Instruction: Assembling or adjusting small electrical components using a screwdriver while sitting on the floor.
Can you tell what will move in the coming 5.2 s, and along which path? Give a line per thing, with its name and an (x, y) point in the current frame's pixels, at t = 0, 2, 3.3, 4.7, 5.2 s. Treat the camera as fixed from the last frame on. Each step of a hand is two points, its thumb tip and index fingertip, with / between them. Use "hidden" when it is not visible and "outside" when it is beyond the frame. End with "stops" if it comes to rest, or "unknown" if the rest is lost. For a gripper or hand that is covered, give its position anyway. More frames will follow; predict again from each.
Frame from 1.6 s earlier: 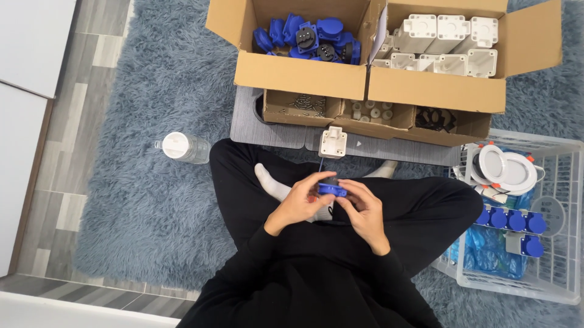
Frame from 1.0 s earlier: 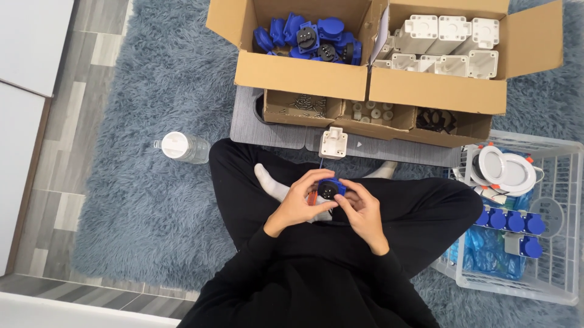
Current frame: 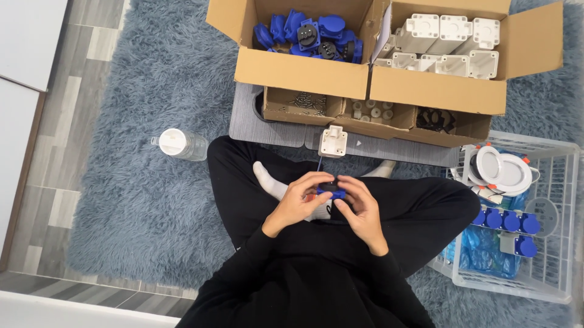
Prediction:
white socket housing: (333, 142) (333, 142) (321, 145) stops
right hand: (335, 200)/(337, 182) (352, 181)/(353, 176) (329, 145)/(326, 139) (325, 137)/(324, 136) (325, 140)/(323, 138)

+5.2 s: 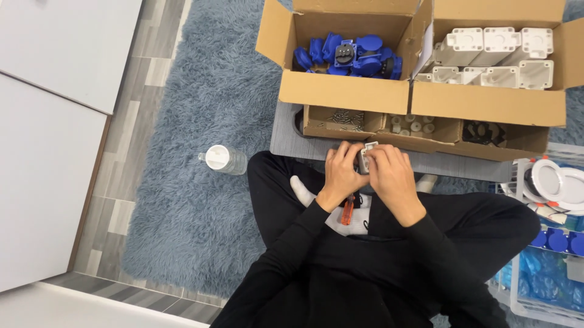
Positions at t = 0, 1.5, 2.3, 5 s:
white socket housing: (367, 159) (373, 195) (372, 196) hidden
assembled white and blue socket: (578, 268) (578, 268) (578, 268) outside
left hand: (377, 168)/(365, 149) (371, 212)/(369, 180) (361, 204)/(359, 174) (363, 216)/(365, 207)
right hand: (369, 156)/(368, 155) (377, 201)/(379, 177) (369, 210)/(377, 177) outside

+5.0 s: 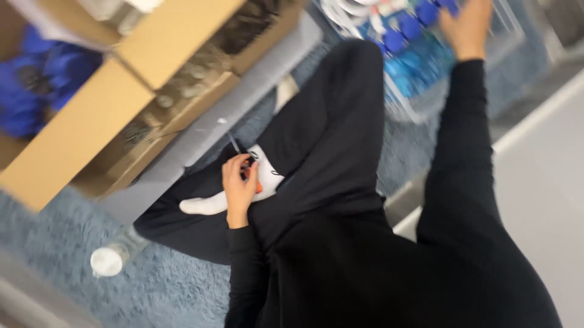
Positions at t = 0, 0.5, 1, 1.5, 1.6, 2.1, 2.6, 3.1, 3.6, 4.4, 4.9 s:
assembled white and blue socket: (448, 7) (445, 25) (327, 32) (171, 149) (171, 147) (176, 145) (176, 146) (175, 146) (173, 143) (170, 145) (168, 148)
left hand: (256, 165)/(250, 157) (238, 163)/(232, 155) (238, 161)/(233, 155) (173, 154)/(154, 136) (170, 150)/(156, 131) (181, 136)/(169, 143) (178, 143)/(168, 131) (179, 138)/(164, 125) (180, 125)/(166, 147) (177, 121)/(157, 139) (173, 137)/(151, 139)
right hand: (446, 7)/outside (434, 30)/(453, 11) (314, 59)/(326, 18) (198, 145)/(176, 120) (198, 145)/(175, 120) (196, 146)/(174, 120) (197, 145)/(176, 120) (199, 143)/(179, 120) (197, 144)/(176, 119) stops

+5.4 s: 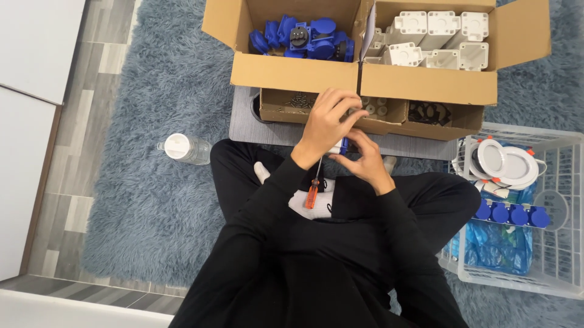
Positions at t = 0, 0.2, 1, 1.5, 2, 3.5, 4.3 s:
assembled white and blue socket: (339, 146) (340, 146) (323, 144) (327, 150) hidden (329, 151) (328, 151)
orange-handled screwdriver: (314, 188) (314, 188) (314, 188) (309, 195) (344, 171) (396, 175) (397, 175)
left hand: (368, 108)/(360, 107) (361, 118)/(357, 117) (332, 154)/(325, 142) (334, 161)/(327, 149) unknown
right hand: (331, 155)/(340, 136) (332, 155)/(341, 137) (348, 161)/(353, 143) (307, 214)/(301, 201) (350, 181)/(348, 171) (426, 178)/(424, 178) (421, 184)/(424, 171)

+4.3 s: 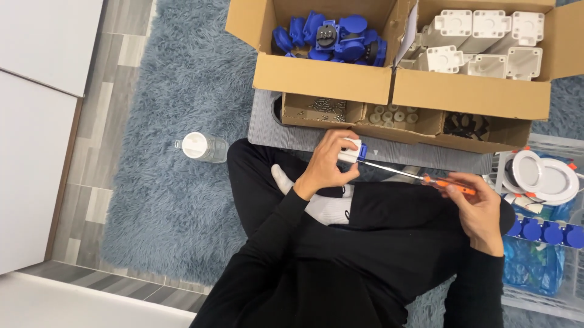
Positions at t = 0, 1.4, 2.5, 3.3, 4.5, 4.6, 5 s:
orange-handled screwdriver: (423, 179) (423, 182) (425, 184) (429, 182) (436, 183) stops
left hand: (354, 165)/(354, 149) (354, 166)/(353, 150) (353, 165)/(353, 149) (354, 165)/(352, 149) (360, 159)/(367, 152) (358, 154)/(363, 147) (336, 115)/(329, 120)
right hand: (448, 190)/(453, 175) (456, 180)/(446, 176) (452, 184)/(448, 176) (451, 195)/(457, 182) (464, 197)/(466, 186) stops

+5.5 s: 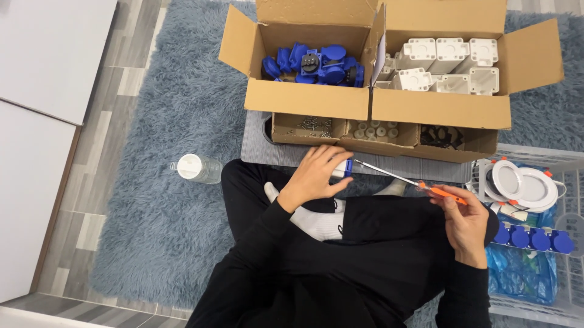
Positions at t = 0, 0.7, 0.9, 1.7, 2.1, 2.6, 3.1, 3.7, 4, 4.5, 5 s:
orange-handled screwdriver: (417, 184) (415, 187) (415, 188) (412, 188) stops
left hand: (348, 179)/(350, 152) (340, 181)/(347, 168) stops
right hand: (448, 200)/(447, 188) (450, 194)/(446, 187) (448, 194)/(444, 188) (445, 192)/(439, 186) (434, 194)/(429, 190) (437, 188)/(427, 189) (438, 189)/(427, 186) (438, 188)/(428, 184) (432, 199)/(437, 186) stops

